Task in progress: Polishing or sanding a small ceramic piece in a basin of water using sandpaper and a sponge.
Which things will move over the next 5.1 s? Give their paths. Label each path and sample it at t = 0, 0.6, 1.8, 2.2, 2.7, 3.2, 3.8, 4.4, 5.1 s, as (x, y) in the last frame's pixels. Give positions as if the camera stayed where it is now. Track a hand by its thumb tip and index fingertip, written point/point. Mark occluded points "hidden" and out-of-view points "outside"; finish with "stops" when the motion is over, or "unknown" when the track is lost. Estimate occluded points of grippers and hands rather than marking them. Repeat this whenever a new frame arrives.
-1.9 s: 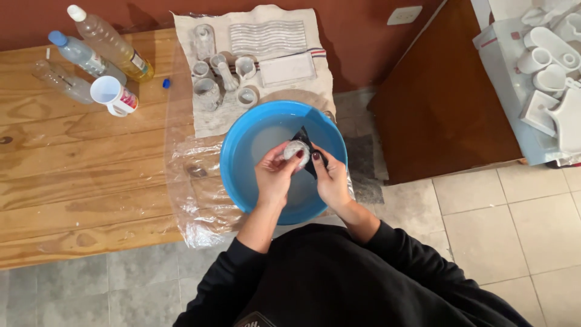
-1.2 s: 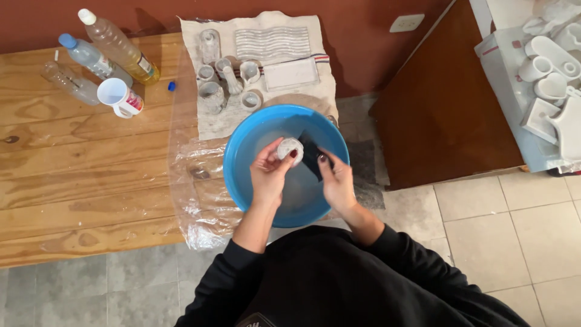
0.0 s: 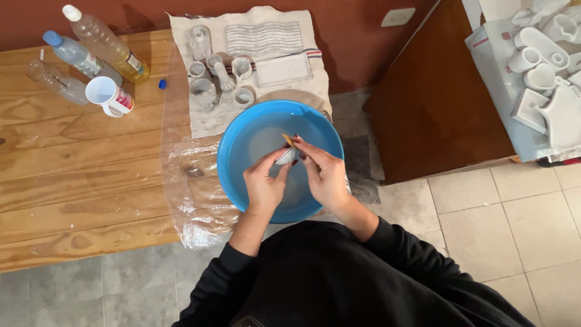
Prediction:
black sandpaper with yellow backing: (294, 146) (299, 148) (298, 160) (295, 161) (301, 153) (295, 161) (298, 161) (303, 155) (296, 160)
left hand: (291, 162)/(285, 147) (293, 160)/(288, 148) (275, 145)/(276, 147) stops
right hand: (305, 156)/(297, 141) (306, 152)/(300, 141) (300, 160)/(296, 146) (298, 162)/(293, 148) (306, 154)/(301, 139) (297, 165)/(291, 151) (300, 159)/(292, 143) (309, 155)/(303, 140) (299, 162)/(295, 142)

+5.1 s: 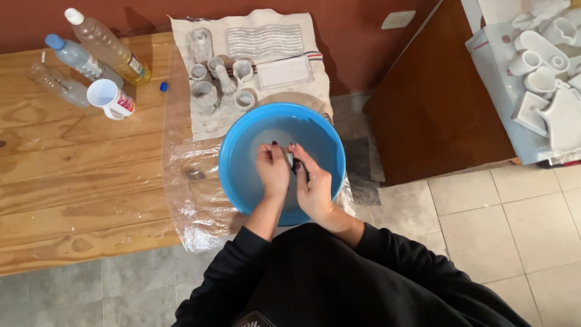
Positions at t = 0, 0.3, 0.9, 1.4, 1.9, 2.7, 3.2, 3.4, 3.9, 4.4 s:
black sandpaper with yellow backing: (297, 163) (300, 158) (294, 162) (293, 165) (294, 163) (295, 163) (321, 152) (320, 151) (307, 146) (307, 149)
left hand: (273, 144)/(277, 152) (270, 141)/(276, 148) (271, 144)/(274, 149) (267, 141)/(271, 146) (265, 142)/(269, 149) (265, 141)/(269, 149) (290, 161)/(280, 143) stops
right hand: (300, 165)/(296, 145) (303, 156)/(297, 140) (295, 163)/(289, 145) (299, 173)/(291, 153) (301, 172)/(295, 154) (303, 171)/(296, 154) (328, 143)/(329, 132) (321, 147)/(322, 138) (314, 163)/(302, 150) (310, 166)/(298, 157)

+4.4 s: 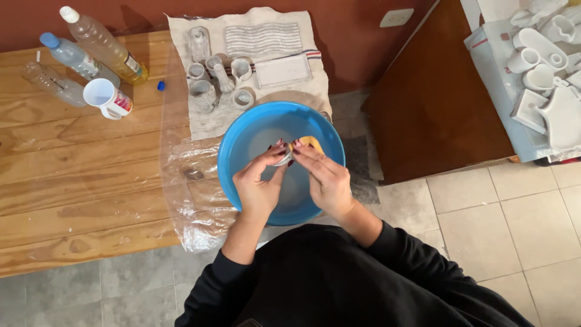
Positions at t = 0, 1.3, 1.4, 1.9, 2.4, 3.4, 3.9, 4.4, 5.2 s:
small round white ceramic piece: (283, 157) (283, 160) (286, 159) (285, 160) (287, 149) (288, 145) (288, 143) (286, 153) (287, 155)
black sandpaper with yellow backing: (307, 145) (301, 159) (306, 154) (304, 152) (324, 152) (342, 156) (327, 152) (301, 141) (296, 146)
left hand: (288, 161)/(280, 156) (285, 161)/(282, 155) (286, 164)/(284, 156) (286, 164)/(284, 158) (291, 159)/(284, 149) (281, 156)/(274, 138) (292, 148)/(292, 134) (293, 159)/(286, 144) (291, 160)/(289, 143)
right hand: (310, 162)/(297, 154) (311, 166)/(299, 152) (313, 162)/(301, 147) (310, 163)/(300, 151) (332, 143)/(331, 134) (347, 149)/(346, 143) (332, 144)/(332, 138) (307, 160)/(293, 142) (309, 165)/(293, 147)

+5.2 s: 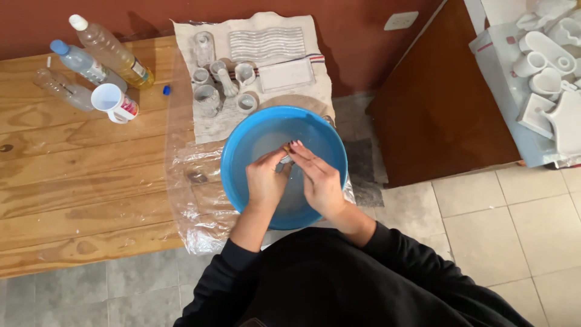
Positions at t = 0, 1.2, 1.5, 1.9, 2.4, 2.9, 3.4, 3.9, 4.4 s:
small round white ceramic piece: (286, 160) (282, 157) (282, 156) (283, 159) (284, 158) (285, 161) (282, 163) (285, 160) (267, 157)
black sandpaper with yellow backing: (294, 151) (303, 151) (301, 153) (302, 156) (305, 154) (303, 153) (303, 153) (304, 158) (310, 158)
left hand: (290, 164)/(288, 147) (286, 163)/(284, 146) (287, 162)/(282, 147) (288, 162)/(282, 147) (289, 163)/(284, 150) (290, 166)/(287, 148) (289, 167)/(287, 153) (292, 165)/(289, 147) (258, 142)/(278, 145)
right hand: (308, 169)/(291, 151) (309, 157)/(301, 143) (306, 162)/(297, 145) (310, 163)/(299, 146) (311, 160)/(302, 146) (309, 168)/(295, 156) (303, 172)/(289, 162) (311, 164)/(299, 153) (312, 157)/(307, 146)

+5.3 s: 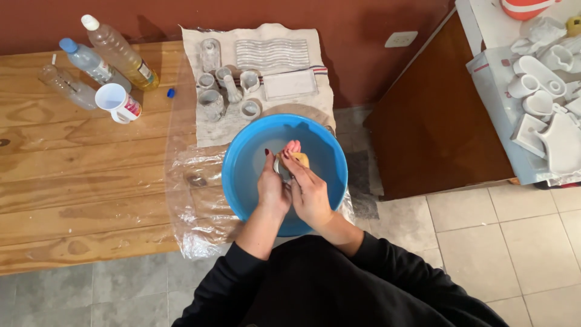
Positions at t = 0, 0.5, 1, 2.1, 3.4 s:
small round white ceramic piece: (279, 165) (280, 167) (279, 163) (267, 159) hidden
black sandpaper with yellow backing: (297, 163) (299, 163) (301, 171) (330, 167) (333, 175)
left hand: (266, 151)/(293, 143) (271, 151)/(296, 145) (264, 147)/(293, 148) (262, 143)/(275, 150) (281, 142)/(275, 149)
right hand: (295, 178)/(286, 157) (293, 181)/(285, 161) (294, 193)/(280, 181) (332, 168)/(325, 149) (341, 181)/(332, 170)

